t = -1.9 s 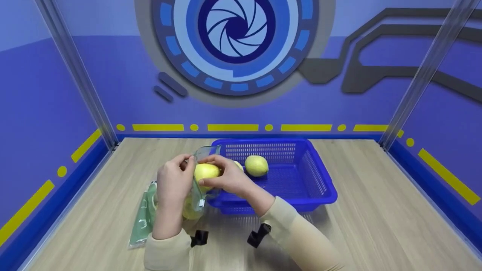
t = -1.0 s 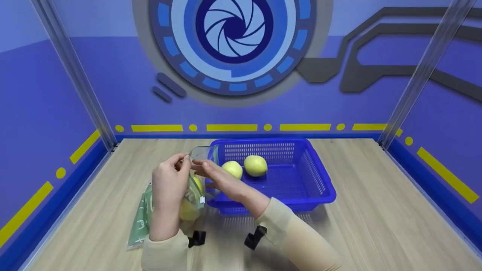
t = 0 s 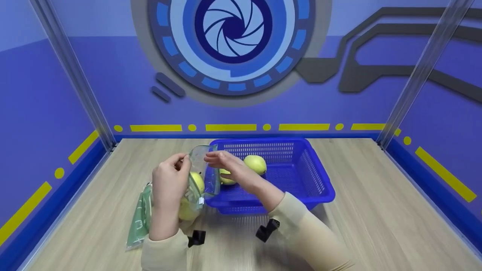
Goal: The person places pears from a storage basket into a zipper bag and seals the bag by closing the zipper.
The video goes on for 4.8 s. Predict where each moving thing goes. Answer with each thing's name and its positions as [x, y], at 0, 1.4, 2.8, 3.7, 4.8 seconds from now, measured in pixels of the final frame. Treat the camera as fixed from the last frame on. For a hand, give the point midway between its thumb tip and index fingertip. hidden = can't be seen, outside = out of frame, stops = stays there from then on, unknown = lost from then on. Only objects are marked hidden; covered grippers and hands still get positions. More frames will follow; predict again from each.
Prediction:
right hand: [215, 157] [233, 146] [247, 153] [251, 168] [253, 165]

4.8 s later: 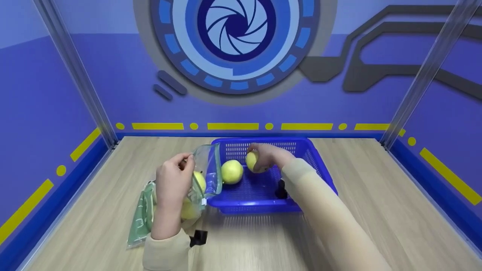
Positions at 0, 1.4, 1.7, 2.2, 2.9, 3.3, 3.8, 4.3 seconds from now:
yellow pear: [256, 160] [255, 152] [253, 150] [250, 152] [233, 159] [215, 166] [199, 164] [193, 171]
right hand: [255, 164] [254, 154] [252, 152] [248, 153] [232, 160] [213, 167] [200, 165] [191, 172]

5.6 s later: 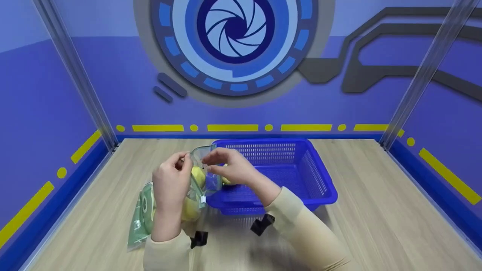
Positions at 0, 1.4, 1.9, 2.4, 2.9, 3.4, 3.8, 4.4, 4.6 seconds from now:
yellow pear: [227, 178] [227, 178] [227, 178] [227, 178] [231, 170] [232, 172] [234, 169] [236, 154] [237, 150]
right hand: [208, 167] [229, 148] [230, 153] [226, 165] [226, 174] [227, 179] [230, 174] [232, 159] [233, 155]

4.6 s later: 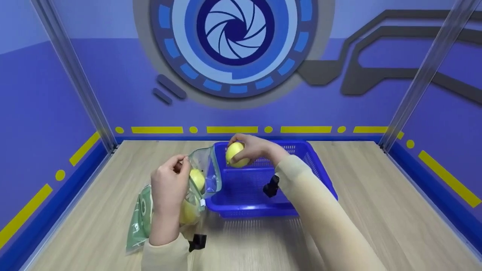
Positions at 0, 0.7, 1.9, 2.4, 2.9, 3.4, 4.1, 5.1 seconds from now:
clear and green zipper bag: [180, 199] [182, 200] [182, 203] [182, 202] [181, 202] [181, 201] [179, 198] [158, 179]
yellow pear: [237, 154] [241, 149] [207, 173] [194, 173] [203, 180] [203, 180] [194, 180] [174, 175]
left hand: [191, 161] [192, 162] [195, 162] [191, 162] [189, 162] [189, 162] [180, 157] [119, 119]
right hand: [233, 157] [238, 150] [204, 173] [201, 174] [223, 169] [221, 186] [216, 175] [177, 127]

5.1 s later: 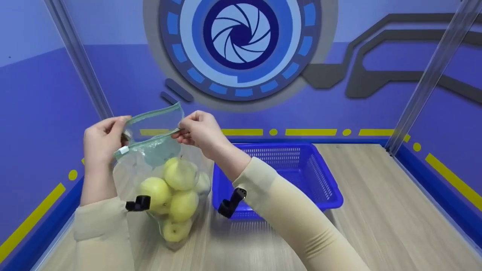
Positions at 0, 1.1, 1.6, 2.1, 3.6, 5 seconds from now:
yellow pear: [181, 174] [189, 181] [185, 183] [186, 179] hidden [192, 184]
left hand: [129, 120] [124, 150] [111, 146] [111, 145] [120, 144] [113, 148]
right hand: [184, 128] [215, 124] [211, 131] [213, 125] [123, 144] [162, 139]

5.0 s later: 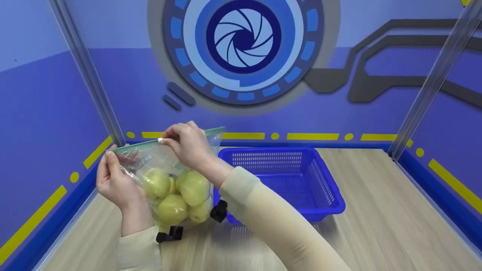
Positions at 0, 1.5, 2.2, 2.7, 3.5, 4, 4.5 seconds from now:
clear and green zipper bag: [172, 178] [170, 180] [169, 180] [168, 179] [144, 182] [167, 188] hidden
left hand: [115, 151] [109, 155] [109, 156] [108, 158] [181, 150] [152, 174] unknown
right hand: [164, 142] [207, 133] [217, 132] [187, 206] [163, 198] [191, 190] unknown

